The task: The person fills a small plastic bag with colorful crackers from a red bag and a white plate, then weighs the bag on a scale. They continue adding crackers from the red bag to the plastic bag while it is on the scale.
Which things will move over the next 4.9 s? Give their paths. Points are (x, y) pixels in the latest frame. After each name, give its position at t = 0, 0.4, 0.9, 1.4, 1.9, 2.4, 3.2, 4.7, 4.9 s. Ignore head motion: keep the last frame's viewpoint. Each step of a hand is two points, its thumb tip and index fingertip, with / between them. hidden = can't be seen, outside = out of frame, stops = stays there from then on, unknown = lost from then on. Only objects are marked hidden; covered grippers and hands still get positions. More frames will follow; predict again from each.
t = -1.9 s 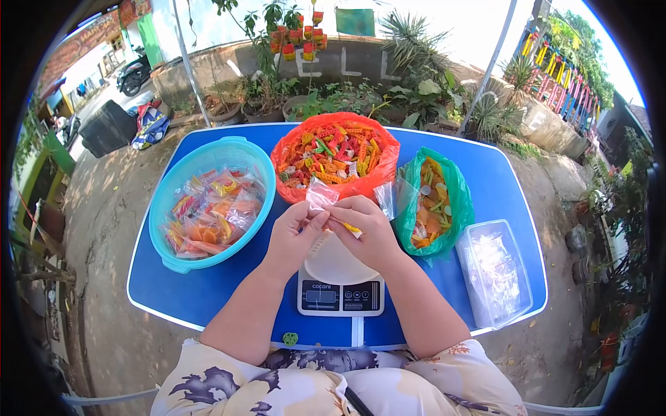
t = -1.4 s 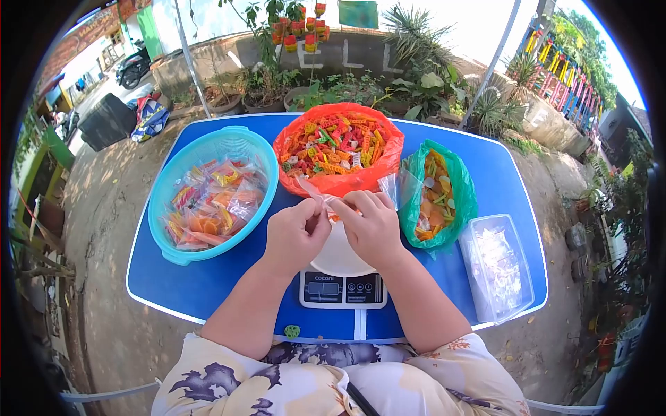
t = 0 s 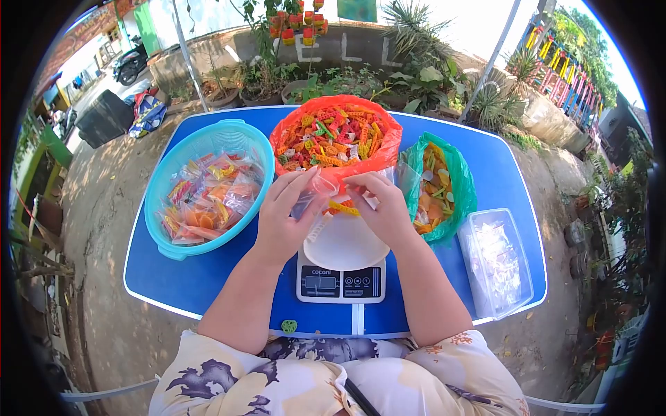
small clear plastic bag: (316, 190) (310, 190) (317, 192) (322, 201) (310, 189) (310, 190) (325, 204) (316, 204) (326, 199)
yellow spiral cracker: (343, 209) (348, 194) (365, 181) (339, 186) (301, 205) (301, 205) (316, 214) stops
orange spiral cracker: (335, 211) (335, 211) (335, 211) (336, 211) (336, 211) (351, 170) (326, 206) (313, 207) (318, 210)
white spiral cracker: (319, 227) (319, 227) (319, 227) (319, 227) (319, 227) (319, 227) hidden (337, 191) (329, 196)
left hand: (323, 202)/(316, 170) (318, 195)/(309, 165) (324, 200)/(316, 169) (339, 213)/(331, 177) (327, 200)/(312, 164) (330, 203)/(314, 166) (344, 221)/(334, 180) (338, 213)/(326, 175) (333, 205)/(337, 185)
right hand: (348, 199)/(343, 186) (348, 204)/(343, 193) (370, 176)/(367, 156) (337, 197)/(340, 181) (352, 214)/(348, 204) (371, 173)/(364, 174) (341, 200)/(342, 189) (353, 192)/(353, 180) (339, 203)/(335, 197)

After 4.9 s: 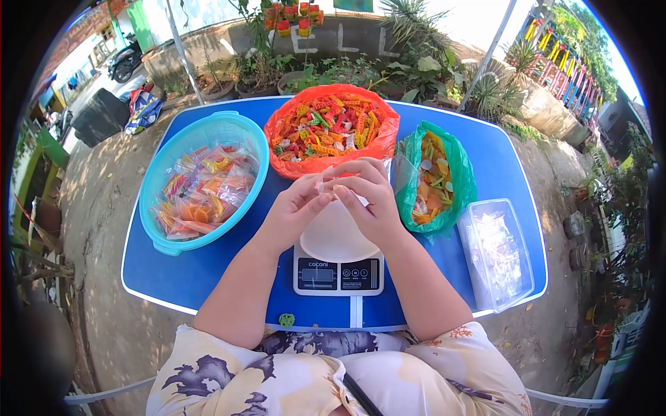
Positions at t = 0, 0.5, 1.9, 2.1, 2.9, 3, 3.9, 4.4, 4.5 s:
small clear plastic bag: (322, 189) (321, 207) (303, 176) (304, 182) (319, 194) (319, 194) (296, 169) (322, 180) (323, 184)
yellow spiral cracker: (310, 209) (315, 217) (295, 186) (301, 198) (311, 214) (309, 212) (302, 196) (311, 204) (309, 201)
orange spiral cracker: (313, 200) (324, 206) (299, 177) (300, 180) hidden hidden (293, 167) (315, 186) (316, 189)
white spiral cracker: (324, 186) (323, 222) (323, 222) (323, 222) hidden hidden (327, 203) (352, 154) (347, 160)
left hand: (328, 195)/(333, 175) (305, 173)/(333, 176) (310, 181)/(305, 156) (310, 182)/(309, 161) (332, 205)/(329, 165) (331, 202)/(327, 164) (293, 170)/(295, 155) (330, 198)/(320, 163) (331, 201)/(320, 163)
right hand: (335, 193)/(331, 187) (333, 199)/(328, 189) (344, 203)/(329, 192) (347, 203)/(332, 192) (339, 209)/(334, 194) (338, 208)/(332, 193) (349, 197)/(344, 189) (378, 164)/(376, 153) (373, 169)/(370, 157)

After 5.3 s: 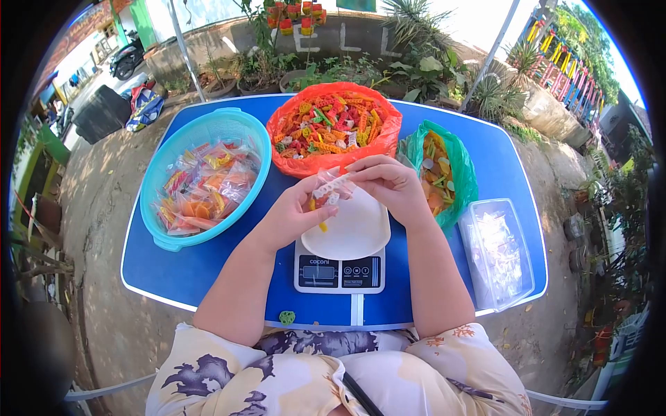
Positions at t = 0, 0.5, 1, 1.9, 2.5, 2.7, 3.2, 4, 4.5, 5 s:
small clear plastic bag: (327, 193) (330, 204) (335, 194) (335, 192) (331, 181) (337, 186) (330, 184) (336, 203) stops
yellow spiral cracker: (317, 213) (322, 225) (333, 210) (332, 206) (318, 196) (324, 203) (326, 203) (342, 211) stops
orange spiral cracker: (314, 205) (316, 219) (323, 210) (323, 205) hidden hidden hidden (333, 208) stops
white spiral cracker: (332, 185) (338, 187) (347, 173) (344, 173) (348, 170) (344, 172) (335, 176) hidden hidden hidden
left hand: (336, 212)/(341, 181) (331, 197)/(345, 186) (328, 186)/(335, 169) (332, 196)/(333, 168) (318, 180)/(316, 155) (323, 187)/(321, 159) (326, 186)/(322, 158) (319, 180)/(323, 178) (318, 185)/(318, 184) (320, 186)/(322, 183)
right hand: (358, 187)/(352, 178) (356, 178)/(349, 171) (366, 168)/(363, 159) (367, 169)/(365, 165) (372, 170)/(372, 167) (365, 173)/(364, 169) (350, 174)/(352, 155) (339, 182)/(339, 181) (338, 182)/(340, 180) (336, 190)/(342, 185)

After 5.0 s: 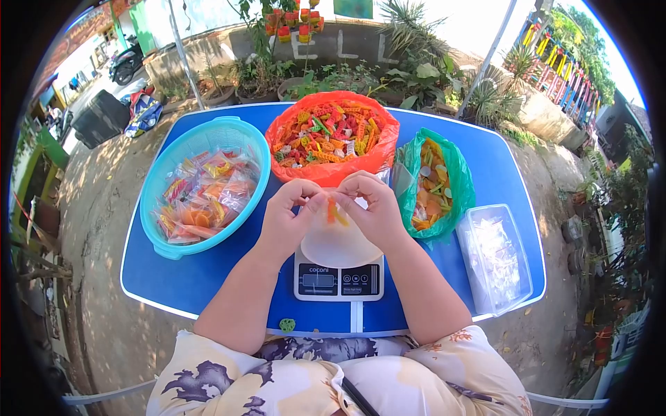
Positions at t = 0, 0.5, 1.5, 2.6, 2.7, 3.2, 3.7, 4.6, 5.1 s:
small clear plastic bag: (333, 211) (349, 215) (231, 179) (230, 173) stops
yellow spiral cracker: (340, 216) (351, 217) (232, 180) (234, 171) stops
orange spiral cracker: (331, 212) (346, 215) hidden hidden hidden hidden hidden hidden hidden
yellow spiral cracker: hidden hidden hidden hidden hidden hidden (362, 142) (335, 242) (335, 242)
left hand: (319, 196)/(321, 192) (296, 179)/(303, 170) (194, 201)/(188, 186) (316, 199)/(316, 181) stops
right hand: (335, 199)/(341, 194) (346, 207)/(348, 188) (253, 213)/(242, 197) (352, 146)/(360, 139) (347, 149)/(361, 133) (354, 135)/(355, 125) (363, 128)/(351, 128) (364, 157)/(357, 156) (356, 150)/(364, 136)

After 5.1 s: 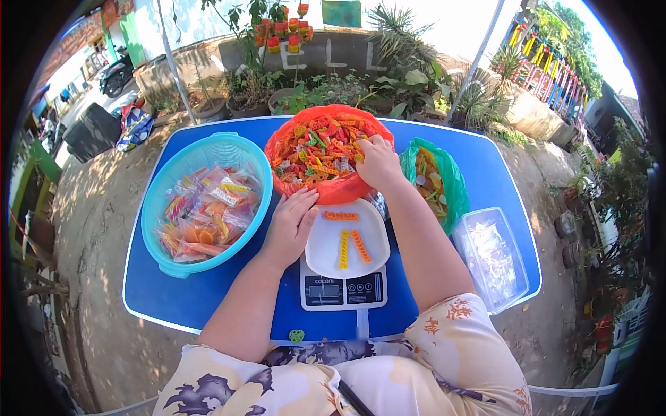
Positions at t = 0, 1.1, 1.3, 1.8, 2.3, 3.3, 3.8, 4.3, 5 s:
small clear plastic bag: hidden hidden hidden (398, 192) (385, 187) (317, 198) (327, 196) (312, 203) (325, 216)
orange spiral cracker: (340, 216) (340, 216) (339, 218) (351, 227) (351, 227) hidden hidden hidden hidden
left hand: (315, 211)/(316, 196) (319, 215)/(318, 196) (317, 215)/(318, 199) (322, 218)/(324, 202) (322, 219)/(328, 202) (308, 205)/(306, 215) (321, 218)/(316, 220) (326, 228)/(318, 203) (330, 227)/(318, 191)
right hand: (353, 162)/(361, 148) (346, 224)/(347, 208) (344, 221)/(347, 212) (415, 194)/(415, 188) (388, 189)/(395, 185) (347, 206)/(350, 196) (341, 218)/(336, 209) (334, 221)/(332, 210) (344, 212)/(337, 205)

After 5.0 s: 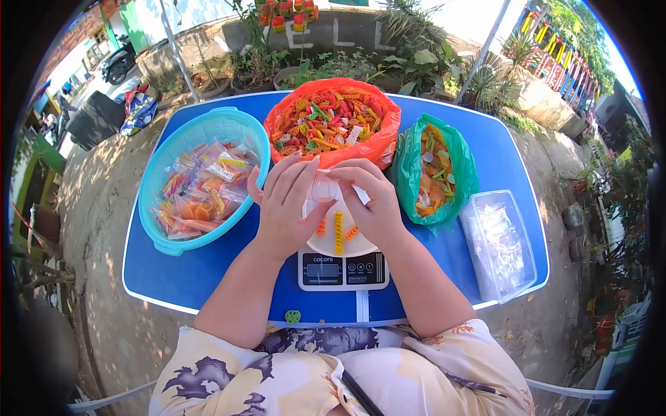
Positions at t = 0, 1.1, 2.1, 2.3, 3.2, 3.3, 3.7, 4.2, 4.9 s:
small clear plastic bag: (324, 189) (310, 177) (310, 177) (311, 180) (321, 186) (320, 186) (314, 179) stops
yellow spiral cracker: (338, 233) (338, 233) (338, 233) (338, 233) (338, 233) (338, 233) (332, 224) (347, 182) (349, 168)
orange spiral cracker: hidden (338, 193) (342, 165) (341, 155) (323, 190) (321, 191) (307, 192) stops
left hand: (329, 202)/(315, 162) (318, 191)/(307, 154) (315, 190)/(307, 154) (317, 192)/(309, 155) (333, 206)/(319, 162) (332, 205)/(318, 162) (322, 198)/(305, 155) (326, 198)/(307, 156) (328, 197)/(309, 156)
right hand: (343, 185)/(335, 177) (352, 195)/(354, 189) (359, 172)/(360, 158) (361, 171)/(360, 158) (335, 189)/(337, 176) (333, 192)/(332, 181) (332, 208)/(343, 198) (351, 169)/(348, 159) (374, 158)/(370, 154)

